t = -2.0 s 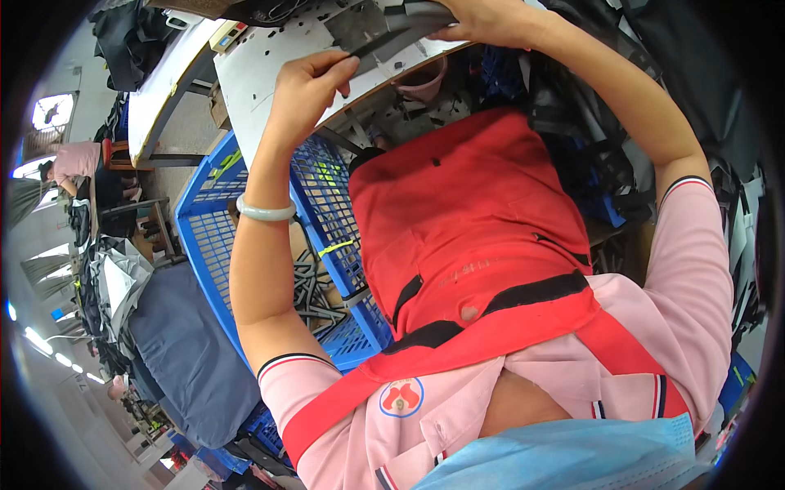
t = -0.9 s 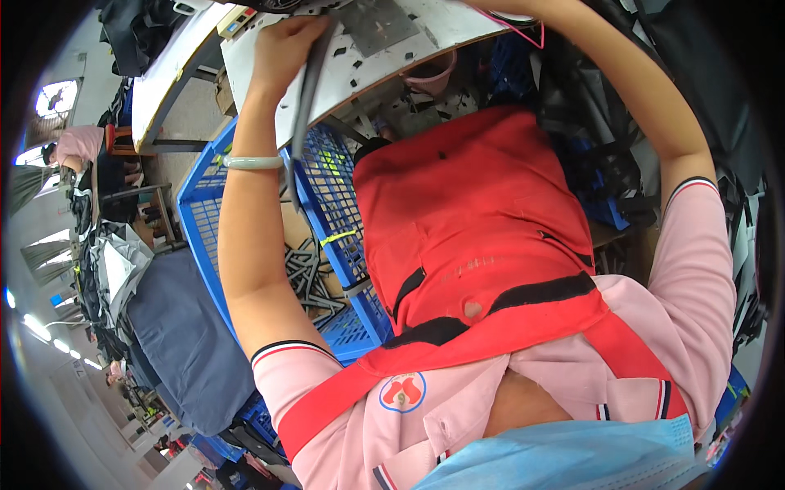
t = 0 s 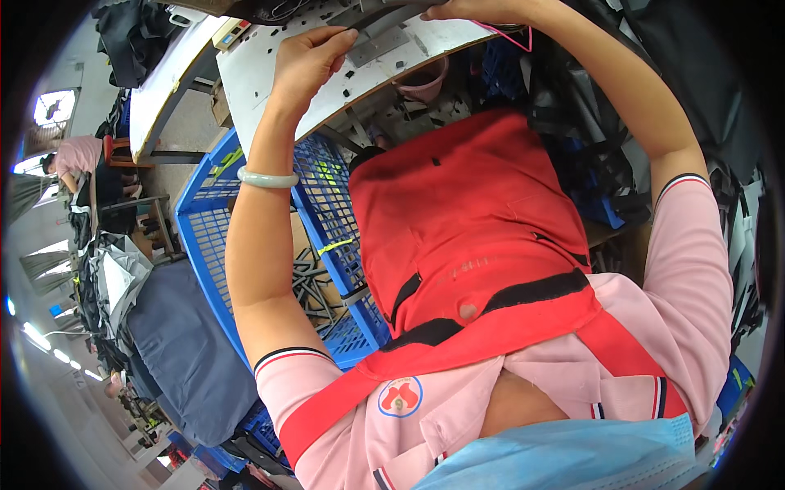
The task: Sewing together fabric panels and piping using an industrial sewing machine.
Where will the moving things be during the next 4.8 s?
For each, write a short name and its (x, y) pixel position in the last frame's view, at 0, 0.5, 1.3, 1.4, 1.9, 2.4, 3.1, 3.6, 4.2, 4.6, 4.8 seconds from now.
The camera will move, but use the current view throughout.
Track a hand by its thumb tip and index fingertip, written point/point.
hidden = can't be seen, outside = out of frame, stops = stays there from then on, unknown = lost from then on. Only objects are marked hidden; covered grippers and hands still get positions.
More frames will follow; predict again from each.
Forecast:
long chain of gray piping strips: (365, 27) (361, 9) (302, 97) (345, 116) (325, 122) (359, 16) (303, 79) (357, 197) (365, 35) (360, 9) (358, 6)
bundle of short gray piping strips: (420, 6) (416, 8) (412, 11) (445, 74) (436, 30) (523, 12) (528, 13) (450, 70) (519, 23) (520, 15) (523, 14)
left hand: (355, 35)/(355, 37) (347, 18)/(349, 20) (321, 28)/(321, 27) (369, 30)/(368, 35) (346, 80)/(361, 90) (347, 21)/(347, 23) (326, 13)/(336, 12) (408, 21)/(410, 26) (352, 41)/(348, 42) (343, 20)/(343, 23) (339, 16)/(341, 18)
right hand: (431, 19)/outside (424, 4)/outside (430, 26)/outside (403, 109)/(386, 99) (449, 47)/(432, 20) outside outside (407, 110)/(387, 103) (459, 10)/outside outside outside

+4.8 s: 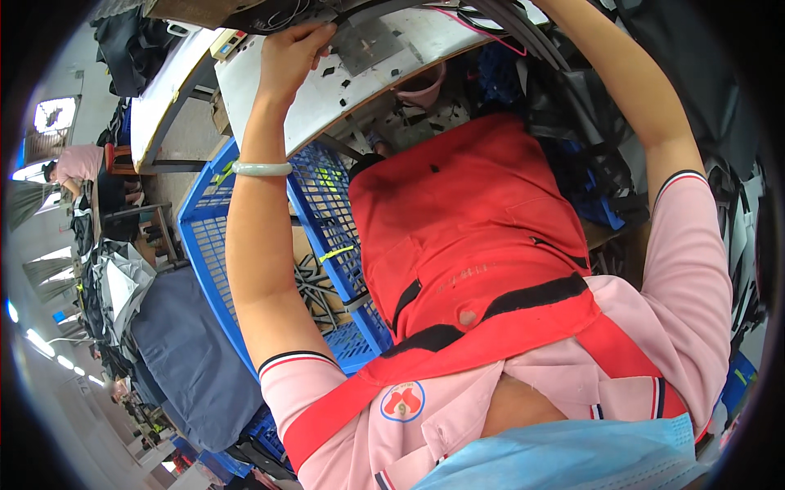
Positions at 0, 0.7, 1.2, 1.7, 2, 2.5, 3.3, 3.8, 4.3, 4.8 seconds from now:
long chain of gray piping strips: (348, 18) (291, 84) (265, 170) (273, 177) (276, 177) (301, 208) (433, 166) (417, 133) (354, 33) (352, 19)
bundle of short gray piping strips: (513, 20) (524, 116) (606, 290) hidden hidden hidden hidden hidden hidden hidden
left hand: (331, 29)/(333, 31) (285, 83)/(286, 92) (296, 83)/(293, 83) (303, 84)/(305, 89) (304, 83)/(305, 85) (356, 82)/(366, 90) (409, 172)/(412, 173) (400, 130)/(407, 135) (346, 40)/(344, 38) (340, 27)/(338, 29)
right hand: outside (502, 122)/(490, 100) (613, 302)/(615, 291) (503, 170)/(503, 166) (461, 189)/(461, 186) (443, 198)/(430, 179) (468, 204)/(468, 206) (438, 134)/(432, 114) (400, 28)/(391, 18) (389, 15)/(377, 4)

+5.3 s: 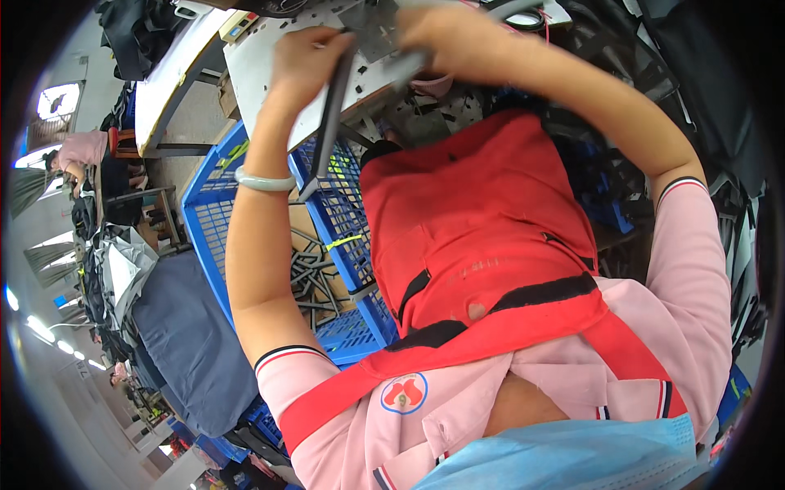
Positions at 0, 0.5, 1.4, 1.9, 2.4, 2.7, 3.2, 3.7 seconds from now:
long chain of gray piping strips: (331, 116) (349, 138) (368, 2) (340, 116) (348, 130) (376, 33) (368, 8) (351, 3)
bundle of short gray piping strips: (423, 55) (442, 56) (431, 63) (425, 67) (445, 40) (441, 6) (525, 22) (517, 19)
left hand: (347, 36)/(341, 38) (378, 95)/(387, 108) (355, 12)/(358, 13) (362, 38)/(359, 39) (376, 83)/(384, 104) (364, 37)/(358, 42) (354, 13)/(351, 20) (341, 8)/(346, 21)
right hand: (419, 58)/(405, 47) (443, 75)/(433, 49) (423, 4)/outside (414, 79)/(397, 64) (451, 66)/(435, 32) (439, 29)/outside (430, 7)/outside outside

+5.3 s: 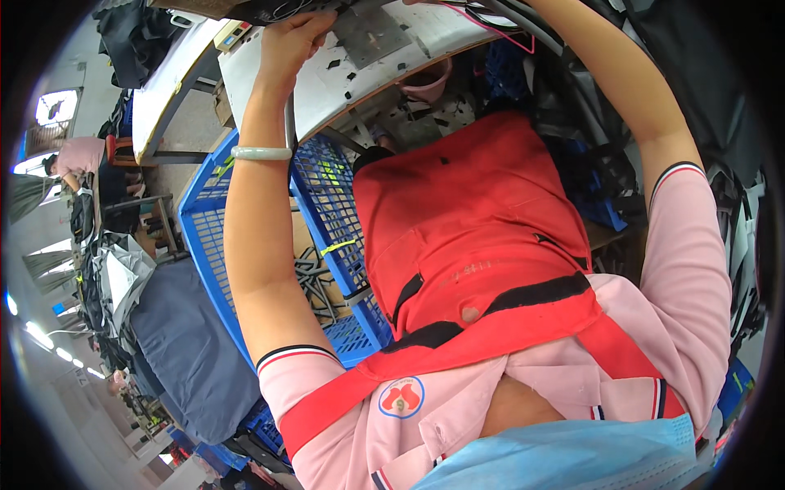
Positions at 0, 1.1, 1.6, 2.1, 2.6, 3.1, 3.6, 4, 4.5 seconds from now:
long chain of gray piping strips: (291, 120) (336, 149) (368, 27) (351, 6) (286, 99) (271, 156) (325, 195) (360, 204) (311, 237)
bundle of short gray piping strips: (521, 18) (441, 45) (533, 19) (542, 24) (576, 70) (625, 286) hidden hidden hidden
left hand: (333, 15)/(336, 19) (364, 105)/(373, 114) (354, 27)/(353, 29) (337, 13)/(341, 14) (295, 27)/(303, 33) (313, 73)/(308, 73) (401, 97)/(405, 102) (445, 173)/(447, 173) (440, 173)/(447, 170)
right hand: (413, 1)/outside (457, 75)/(436, 44) (451, 9)/outside outside outside (613, 289)/(607, 266) (502, 185)/(490, 160) (484, 142)/(467, 147) (461, 185)/(431, 154)

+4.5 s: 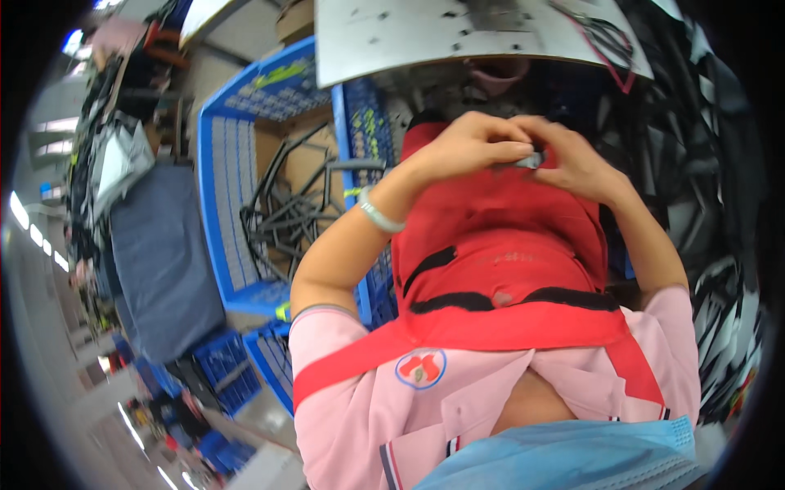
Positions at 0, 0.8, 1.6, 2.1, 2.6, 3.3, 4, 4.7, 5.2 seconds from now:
long chain of gray piping strips: (362, 164) outside (416, 32) (439, 81) outside outside (429, 50) (483, 49) outside
bundle of short gray piping strips: hidden hidden (537, 18) (538, 52) (557, 0) (547, 5) (538, 10) (556, 37) (548, 49)
left hand: (522, 152)/(525, 153) outside outside (499, 46)/(495, 61) outside outside outside (474, 45)/(464, 46) outside
right hand: (532, 172)/(517, 133) (540, 13)/(539, 1) (533, 31)/(530, 13) (532, 74)/(529, 47) (557, 24)/outside (541, 5)/outside (536, 31)/(533, 1) (554, 62)/(553, 27) (549, 15)/outside

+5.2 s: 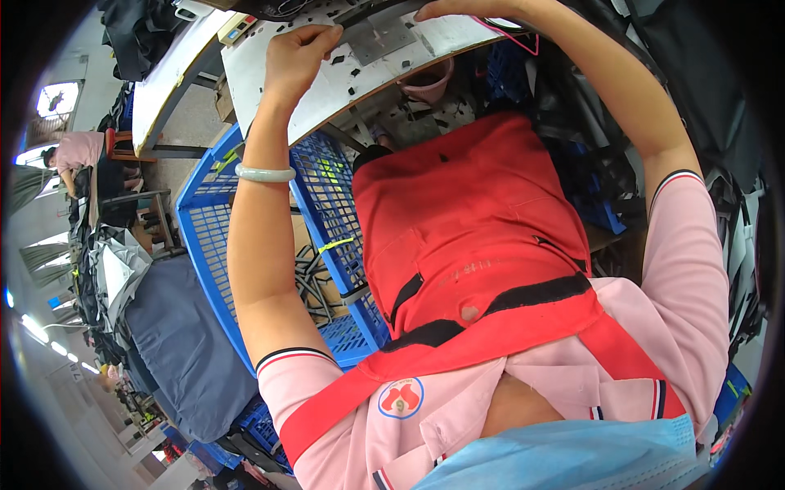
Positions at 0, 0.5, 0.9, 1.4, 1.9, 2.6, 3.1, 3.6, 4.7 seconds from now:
long chain of gray piping strips: (353, 22) (336, 8) (344, 128) (373, 90) (356, 23) (325, 11) (339, 177) (372, 57) (355, 10)
bundle of short gray piping strips: (431, 54) (428, 71) (425, 86) (442, 32) (525, 26) (531, 18) (446, 65) (464, 21) (549, 21)
left hand: (339, 30)/(336, 37) (325, 18)/(328, 25) (365, 40)/(362, 42) (363, 88)/(369, 101) (340, 29)/(333, 37) (318, 13)/(322, 25) (400, 41)/(399, 44) (358, 57)/(354, 65) (339, 12)/(338, 21)
right hand: (420, 17)/outside outside (398, 99)/(385, 87) (450, 60)/(432, 25) (428, 11)/outside outside (390, 114)/(376, 106) (460, 35)/(445, 2) outside

